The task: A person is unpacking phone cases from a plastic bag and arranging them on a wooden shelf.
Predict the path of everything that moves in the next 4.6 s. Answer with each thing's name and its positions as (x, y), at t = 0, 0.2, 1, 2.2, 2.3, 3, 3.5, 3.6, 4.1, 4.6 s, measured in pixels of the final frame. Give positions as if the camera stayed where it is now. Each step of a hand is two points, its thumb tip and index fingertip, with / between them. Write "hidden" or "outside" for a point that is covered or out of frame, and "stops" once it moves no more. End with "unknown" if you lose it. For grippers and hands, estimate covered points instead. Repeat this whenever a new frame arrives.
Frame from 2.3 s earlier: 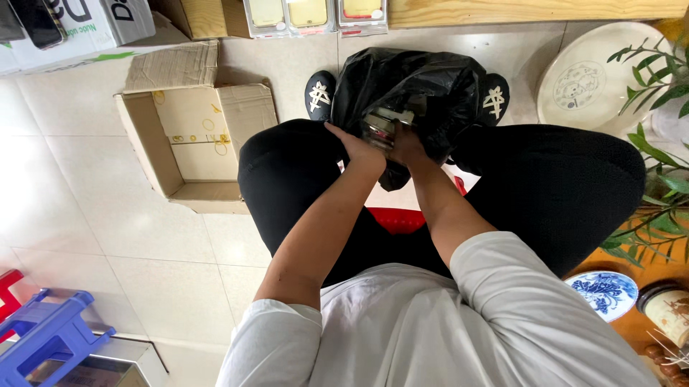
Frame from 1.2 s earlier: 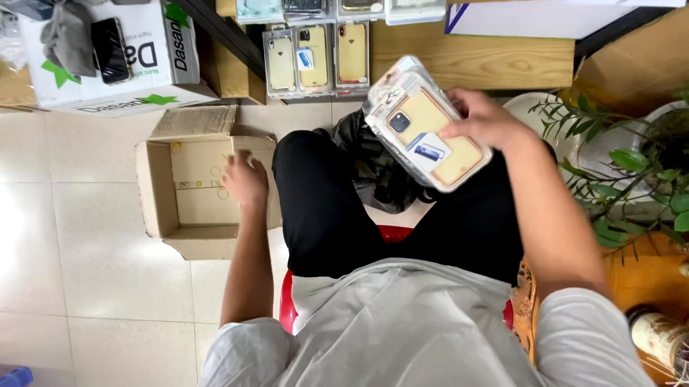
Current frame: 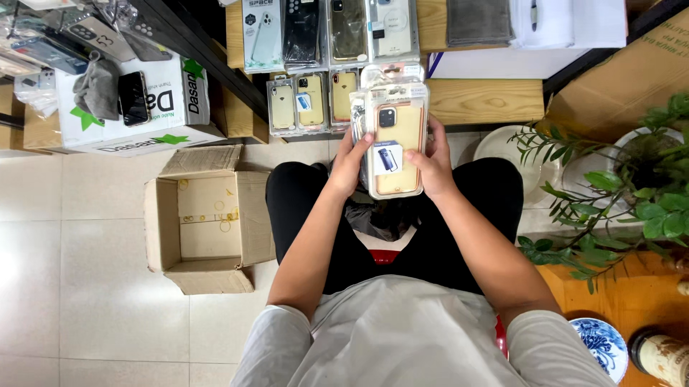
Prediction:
packaged gold case with blue sticker: (396, 142) (392, 144) (393, 141) (404, 101) (403, 102) (377, 109) (376, 104) (376, 102) (377, 99) hidden
teal case in plastic sleeve: (358, 134) (355, 134) (348, 143) (280, 123) (279, 123) (276, 123) (283, 121) (282, 120) (286, 116) (328, 124)
left hand: (378, 131)/(364, 108) (371, 131)/(370, 118) (357, 127)/(352, 119) (250, 111)/(264, 111) (249, 110)/(265, 111) (246, 107)/(262, 111) (253, 110)/(268, 112) (254, 109)/(269, 111) (255, 102)/(272, 105) (321, 111)/(309, 104)
right hand: (402, 152)/(421, 114) (395, 151)/(414, 119) (398, 148)/(411, 131) (407, 100)/(421, 95) (409, 96)/(424, 91) (382, 111)/(392, 100) (379, 123)/(384, 107) (379, 126)/(384, 109) (374, 123)/(380, 113) (366, 100)/(364, 105)

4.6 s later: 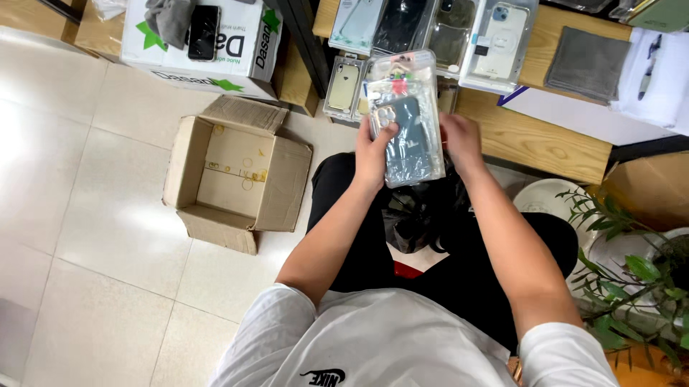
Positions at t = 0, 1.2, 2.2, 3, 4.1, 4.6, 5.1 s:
teal case in plastic sleeve: (403, 138) (444, 143) (454, 133) (477, 134) (504, 130) (457, 148) (464, 145)
black case in plastic sleeve: hidden (404, 140) (416, 134) (430, 140) (439, 150) (432, 160) (442, 151)
packaged green case: hidden hidden (409, 117) (417, 108) (419, 109) (418, 110) (425, 112)
left hand: (402, 123)/(390, 110) (388, 128)/(387, 107) (419, 137)/(405, 119) (427, 134)/(415, 117) (418, 133)/(410, 122) (432, 135)/(409, 116) (424, 130)/(414, 121)
right hand: (440, 120)/(435, 124) (446, 152)/(456, 148) (471, 143)/(472, 135) (489, 145)/(492, 137) (518, 146)/(522, 137) (475, 152)/(478, 152) (482, 151)/(485, 152)

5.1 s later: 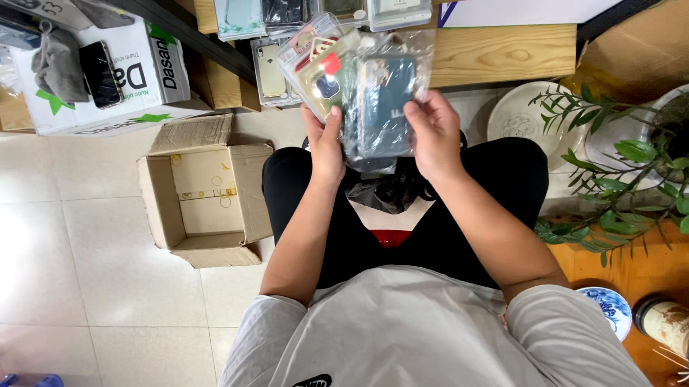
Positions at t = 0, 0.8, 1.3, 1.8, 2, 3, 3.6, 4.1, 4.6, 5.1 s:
teal case in plastic sleeve: (385, 105) (520, 52) (510, 55) stops
black case in plastic sleeve: (361, 124) (485, 48) (480, 43) stops
packaged green case: (332, 84) (346, 106) (360, 103) (351, 119) (354, 110) (424, 53) (425, 59) (375, 117) (307, 65) (303, 67)
packaged red-rimmed case: (308, 52) (306, 54) (322, 52) (312, 66) (311, 57) (317, 91) (344, 95) (389, 163) (321, 98) hidden
left hand: (338, 104)/(326, 97) (328, 107)/(314, 93) (344, 106)/(328, 96) (328, 110)/(319, 98) (307, 105)/(316, 91) (295, 101)/(302, 87) (329, 103)/(335, 93) (377, 117)/(361, 113) (376, 137)/(375, 119) (382, 140)/(377, 119)
right hand: (411, 102)/(414, 102) (523, 68)/(525, 63) (470, 47)/(468, 48) (391, 124)/(388, 111) (395, 118)/(393, 104) (462, 61)/(461, 50) (460, 64)/(458, 56) (398, 126)/(400, 109) (325, 68)/(330, 52) (317, 66)/(329, 56)

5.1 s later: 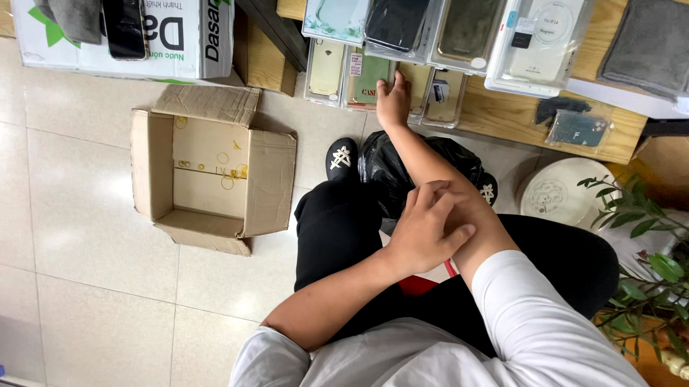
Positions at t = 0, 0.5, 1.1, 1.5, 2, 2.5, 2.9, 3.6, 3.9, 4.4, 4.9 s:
black plastic bag: (404, 170) (404, 170) (416, 170) (425, 169) (433, 169) (455, 189) (428, 236) (435, 263) stops
packaged pale yellow case: hidden hidden hidden hidden hidden (424, 165) (453, 216) (498, 201) (512, 196) (501, 189) (505, 194)
stack of packaged clear dark cases: hidden hidden hidden hidden hidden (449, 180) (512, 237) (468, 281) (457, 172) (435, 178) (431, 176)
left hand: (470, 230)/(466, 199) (444, 238)/(444, 207) (381, 224)/(383, 226) (405, 189)/(411, 190) (422, 175)/(419, 165) (421, 170)/(413, 160) (406, 215)/(399, 198) (431, 229)/(442, 179) (463, 215)/(479, 179) (432, 199)/(440, 164) (425, 197)/(428, 160)
right hand: (382, 80)/(396, 71) (467, 129)/(466, 132) (381, 181)/(381, 185) (436, 174)/(436, 158) (424, 169)/(425, 169) (431, 167)/(446, 147) (481, 237)/(492, 190) (511, 280)/(559, 206) (488, 258)/(524, 201) (498, 243)/(496, 213) (501, 245)/(498, 220)

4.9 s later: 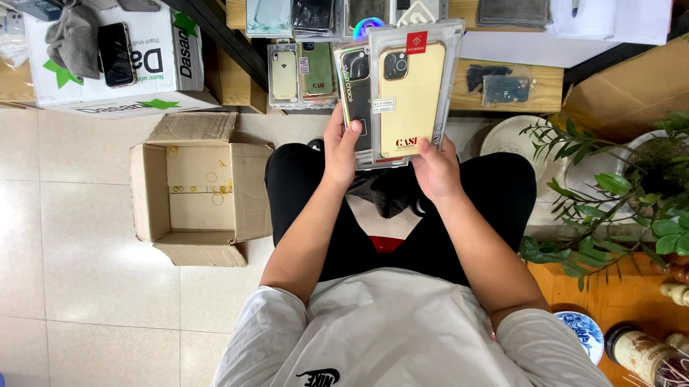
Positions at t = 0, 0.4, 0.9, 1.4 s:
packaged pale yellow case: (410, 95) (416, 95) (515, 55) (380, 110)
stack of packaged clear dark cases: (357, 102) (360, 102) (376, 101) (429, 145)
left hand: (356, 118)/(354, 92) (357, 120)/(351, 92) (354, 120)/(350, 97) (401, 154)/(402, 129)
right hand: (420, 139)/(415, 121) (423, 138)/(417, 119) (502, 103)/(491, 95) (406, 116)/(413, 111)

